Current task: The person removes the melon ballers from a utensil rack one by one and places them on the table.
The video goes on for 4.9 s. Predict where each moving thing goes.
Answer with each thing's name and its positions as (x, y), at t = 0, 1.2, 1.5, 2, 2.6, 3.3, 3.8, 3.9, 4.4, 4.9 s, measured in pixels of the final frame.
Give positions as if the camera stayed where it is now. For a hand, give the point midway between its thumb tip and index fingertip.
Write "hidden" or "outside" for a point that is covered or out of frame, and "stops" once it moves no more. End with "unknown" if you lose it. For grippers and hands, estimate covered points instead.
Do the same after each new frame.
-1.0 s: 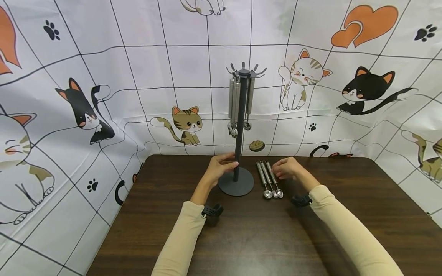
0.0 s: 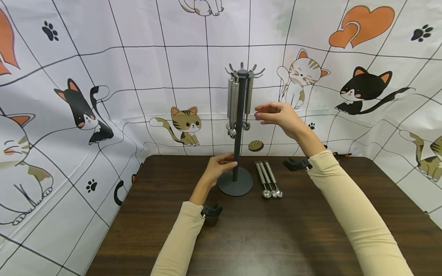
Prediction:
steel melon baller: (249, 101) (249, 102) (248, 102) (251, 102) (254, 99) (257, 99) (263, 108) (265, 112) (277, 136) (284, 153)
right hand: (254, 113) (247, 100) (246, 101) (248, 100) (252, 97) (254, 96) (260, 107) (262, 111) (274, 132) (281, 149)

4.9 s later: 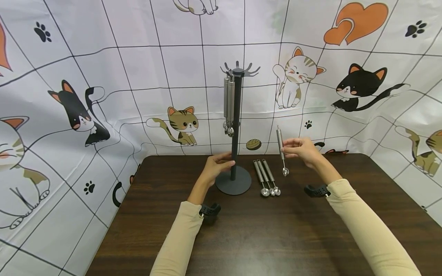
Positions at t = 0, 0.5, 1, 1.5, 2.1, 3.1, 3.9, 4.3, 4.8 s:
steel melon baller: (282, 151) (283, 162) (281, 169) (280, 172) (278, 174) stops
right hand: (279, 147) (279, 157) (276, 163) (274, 167) (272, 169) (272, 172) (270, 161) (263, 144) (251, 119)

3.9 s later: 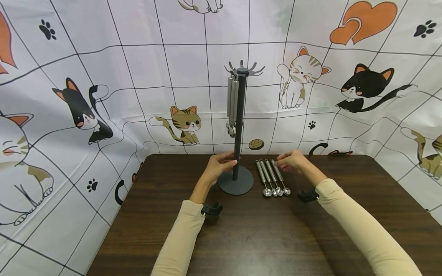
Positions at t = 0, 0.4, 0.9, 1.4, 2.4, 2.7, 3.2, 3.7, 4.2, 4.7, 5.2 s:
steel melon baller: (235, 106) (235, 106) (235, 106) (238, 106) (238, 105) (238, 106) (250, 121) (274, 140) (292, 155) (294, 165) (292, 170)
right hand: (273, 161) (266, 144) (254, 119) (241, 108) (237, 107) (237, 107) (248, 121) (273, 137) (289, 149) (290, 159) (287, 165)

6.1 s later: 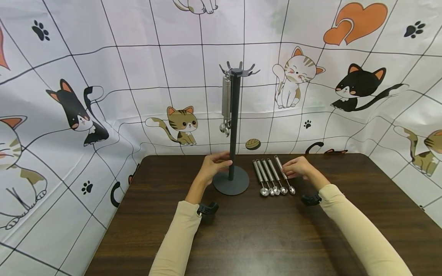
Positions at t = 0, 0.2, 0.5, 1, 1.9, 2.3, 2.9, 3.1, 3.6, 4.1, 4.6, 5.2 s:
right hand: (279, 168) (278, 169) (278, 169) (277, 170) (277, 162) (264, 141) (241, 110) (237, 106) (234, 106) stops

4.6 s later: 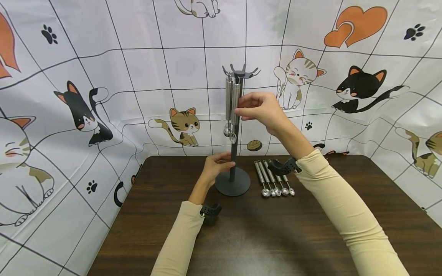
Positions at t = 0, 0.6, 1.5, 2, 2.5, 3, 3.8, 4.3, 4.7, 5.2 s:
steel melon baller with oval scoop: (235, 108) (234, 105) (253, 124) (278, 143) (294, 158) (297, 167) (294, 173) (291, 175) stops
right hand: (234, 109) (234, 105) (251, 123) (276, 139) (290, 153) (291, 161) (287, 167) (284, 169) stops

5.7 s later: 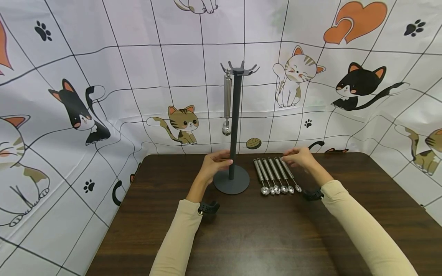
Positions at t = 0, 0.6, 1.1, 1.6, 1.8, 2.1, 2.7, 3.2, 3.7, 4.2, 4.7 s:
steel melon baller: (228, 103) (228, 103) (228, 103) (233, 105) (233, 105) (232, 105) (232, 102) (244, 112) (279, 133) (302, 152) (302, 166)
right hand: (279, 156) (261, 128) (240, 110) (232, 108) (231, 108) (230, 107) (230, 104) (243, 114) (276, 132) (298, 149) (298, 161)

